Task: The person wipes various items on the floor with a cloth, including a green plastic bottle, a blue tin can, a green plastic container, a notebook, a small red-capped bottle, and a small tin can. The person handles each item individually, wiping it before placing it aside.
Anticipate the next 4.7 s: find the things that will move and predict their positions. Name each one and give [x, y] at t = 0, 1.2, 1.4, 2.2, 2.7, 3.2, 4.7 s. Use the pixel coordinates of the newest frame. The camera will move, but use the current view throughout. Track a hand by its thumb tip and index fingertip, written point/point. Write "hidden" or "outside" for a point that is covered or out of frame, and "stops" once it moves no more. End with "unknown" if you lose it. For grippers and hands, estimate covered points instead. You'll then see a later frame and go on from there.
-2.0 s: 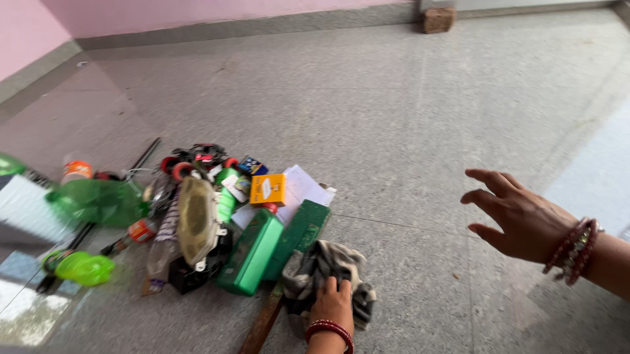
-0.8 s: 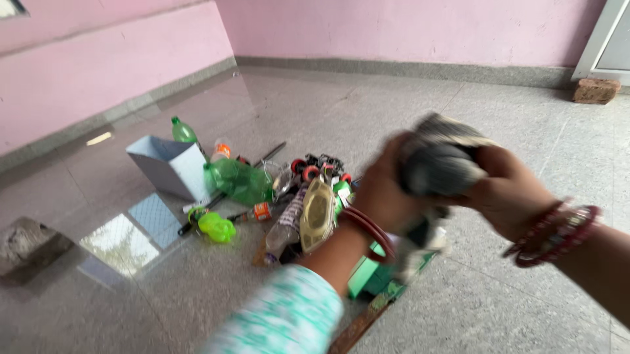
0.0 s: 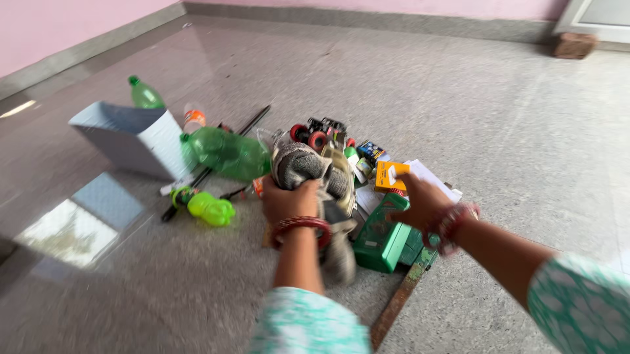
grey striped cloth: [315, 192] [299, 198] [304, 196] [325, 218] [323, 229] [192, 221] [188, 298]
green wooden bat with brown handle: [413, 270] [393, 219] [396, 208] [395, 182] [388, 172] [388, 172] hidden
green plastic container: [382, 234] [367, 201] [369, 188] [370, 163] [367, 150] hidden hidden
left hand: [317, 177]/[280, 171] [308, 207]/[276, 168] [316, 205]/[282, 170] [329, 237]/[295, 198] [325, 231]/[289, 213] [179, 201]/[121, 209] outside
right hand: [388, 218]/[399, 176] [367, 261]/[389, 208] [370, 241]/[394, 196] [372, 209]/[392, 179] [369, 160]/[385, 149] [238, 205]/[216, 189] [154, 258]/[123, 269]

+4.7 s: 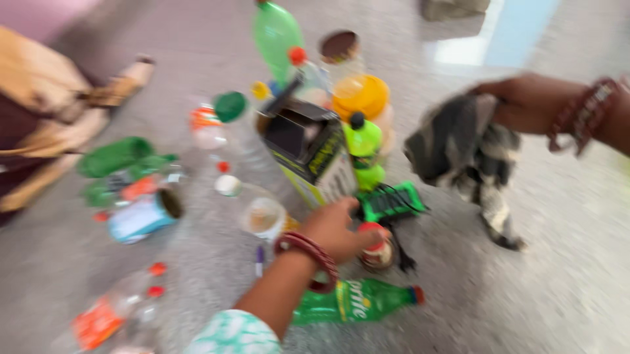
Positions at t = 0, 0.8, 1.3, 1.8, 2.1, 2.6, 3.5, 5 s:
grey striped cloth: [468, 152] [460, 160] [445, 187] [434, 141] [449, 139] [439, 192] [458, 176] [440, 183]
small red-capped bottle with red label: [375, 246] [375, 246] [350, 257] [354, 220] [387, 177] [410, 166] [416, 150] [400, 141]
left hand: [384, 240]/[353, 202] [366, 287]/[315, 256] [372, 269]/[328, 242] [371, 221]/[349, 208] [408, 186]/[390, 160] [439, 184]/[425, 153] [430, 178]/[416, 143] [418, 160]/[396, 139]
right hand: [495, 105]/[469, 94] [453, 111]/[466, 103] [431, 150]/[445, 149] [456, 86]/[465, 86] [474, 79]/[459, 100] [441, 179]/[413, 142] [443, 171]/[429, 125] [421, 156]/[428, 129]

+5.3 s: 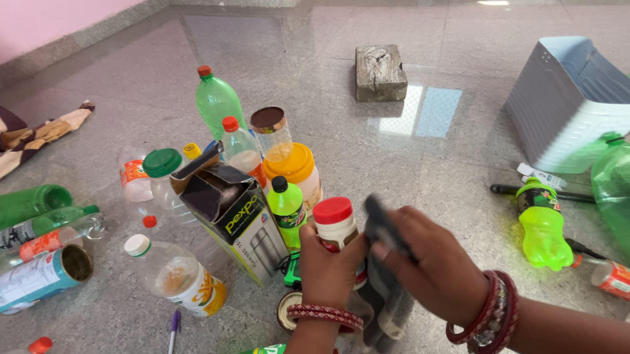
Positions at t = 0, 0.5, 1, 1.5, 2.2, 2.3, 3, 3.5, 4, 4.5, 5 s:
grey striped cloth: [389, 275] [382, 252] [409, 284] [373, 256] [371, 253] [369, 255] [399, 282] [391, 273] [370, 256] [397, 293] [387, 285]
small red-capped bottle with red label: [338, 234] [351, 233] [365, 254] [346, 240] [340, 236] [338, 232] [364, 261] [359, 250] [343, 228] [363, 258] [355, 264]
left hand: [371, 230]/[336, 221] [377, 235]/[360, 213] [348, 234]/[363, 214] [339, 233]/[328, 207] [324, 226]/[321, 201] [332, 225]/[326, 201] [333, 229]/[354, 194] [319, 222]/[352, 217] [323, 215]/[347, 215] [325, 232]/[348, 229] [306, 229]/[341, 227]
right hand: [382, 253]/[375, 217] [382, 266]/[373, 209] [382, 236]/[364, 228] [372, 276]/[368, 219] [365, 290]/[375, 226] [366, 293]/[370, 232] [368, 316]/[357, 235] [362, 294]/[371, 217] [369, 299]/[360, 233] [386, 256]/[364, 217] [378, 279]/[366, 227]

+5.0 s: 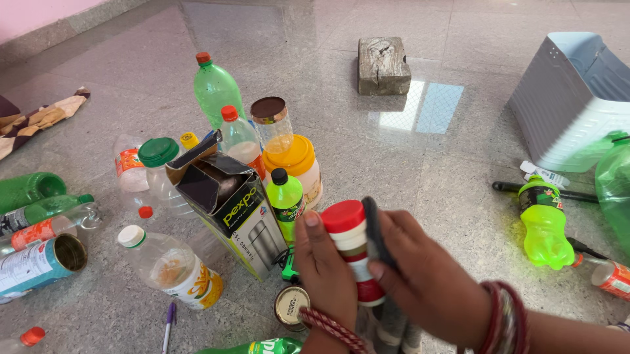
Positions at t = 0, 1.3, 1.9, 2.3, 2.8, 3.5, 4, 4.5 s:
grey striped cloth: [384, 275] [409, 242] [368, 256] [405, 236] [380, 227] [381, 245] [403, 271] [417, 296]
small red-capped bottle with red label: [353, 253] [365, 276] [322, 235] [323, 226] [335, 220] [351, 231] [363, 239] [375, 244]
left hand: [306, 216]/[341, 215] [366, 239]/[374, 230] [287, 191]/[314, 194] [329, 191]/[313, 187] [339, 200]/[345, 196] [354, 191]/[345, 194] [369, 202]/[350, 201] [364, 188]/[349, 191]
right hand: [375, 268]/[366, 216] [424, 219]/[393, 200] [400, 275]/[393, 279] [428, 195]/[409, 204] [395, 279]/[379, 219] [381, 284]/[387, 222] [389, 295]/[364, 238] [412, 250]/[372, 244]

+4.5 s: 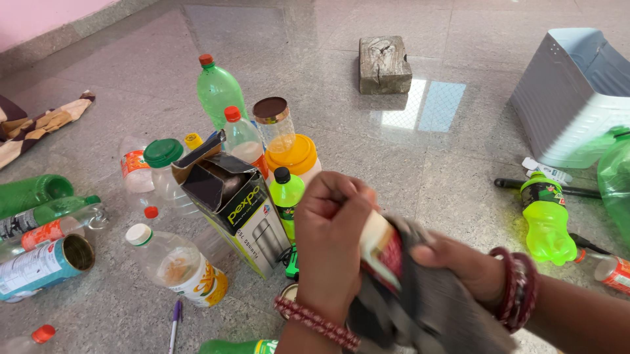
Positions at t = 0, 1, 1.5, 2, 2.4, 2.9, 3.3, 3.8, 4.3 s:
grey striped cloth: [423, 300] [405, 273] [417, 268] [404, 271] [413, 263] [408, 257] [413, 251] [412, 247] [429, 255]
small red-capped bottle with red label: [380, 248] [368, 234] [372, 247] [361, 254] [378, 231] [362, 247] [379, 230] [370, 217] [393, 239]
left hand: [369, 191]/[353, 195] [374, 191]/[357, 171] [368, 189]/[343, 168] [367, 189]/[358, 195] [377, 194]/[378, 202] [322, 177]/[346, 192] [367, 175]/[374, 185] [351, 185]/[362, 184] [371, 196]/[371, 183]
right hand: [418, 253]/[377, 247] [396, 238]/[377, 205] [410, 244]/[382, 203] [388, 260]/[371, 216] [409, 209]/[390, 208] [400, 283]/[379, 211] [396, 236]/[384, 198] [391, 241]/[388, 218] [409, 200]/[397, 193]

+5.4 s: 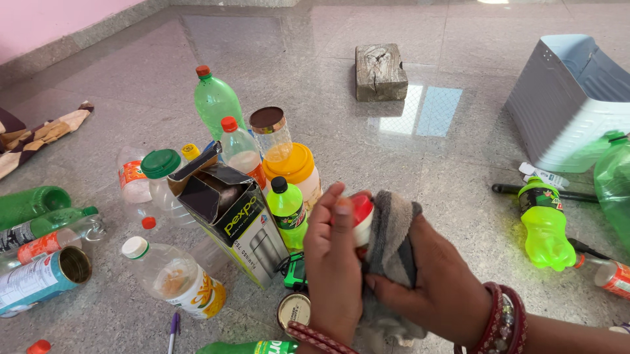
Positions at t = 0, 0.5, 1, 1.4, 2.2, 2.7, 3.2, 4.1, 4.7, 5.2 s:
grey striped cloth: [392, 256] [397, 269] [405, 292] [387, 281] [405, 249] [401, 241] [398, 246] [411, 243] [420, 248] [422, 252]
small red-capped bottle with red label: [360, 226] [371, 225] [372, 243] [355, 241] [360, 244] [359, 225] [346, 215] [376, 234] [377, 240] [381, 253]
left hand: [342, 207]/[346, 189] [378, 223]/[372, 195] [355, 234]/[372, 199] [355, 226]/[372, 207] [379, 238]/[346, 200] [384, 230]/[344, 207] [371, 221]/[332, 190] [391, 260]/[367, 212] [400, 254]/[364, 202] [422, 263]/[383, 219]
right hand: [376, 283]/[386, 220] [380, 288]/[377, 220] [397, 284]/[367, 247] [379, 282]/[364, 244] [409, 252]/[397, 226] [408, 269]/[388, 229] [417, 234]/[389, 225] [396, 225]/[391, 198] [413, 215]/[400, 196] [413, 215]/[399, 196]

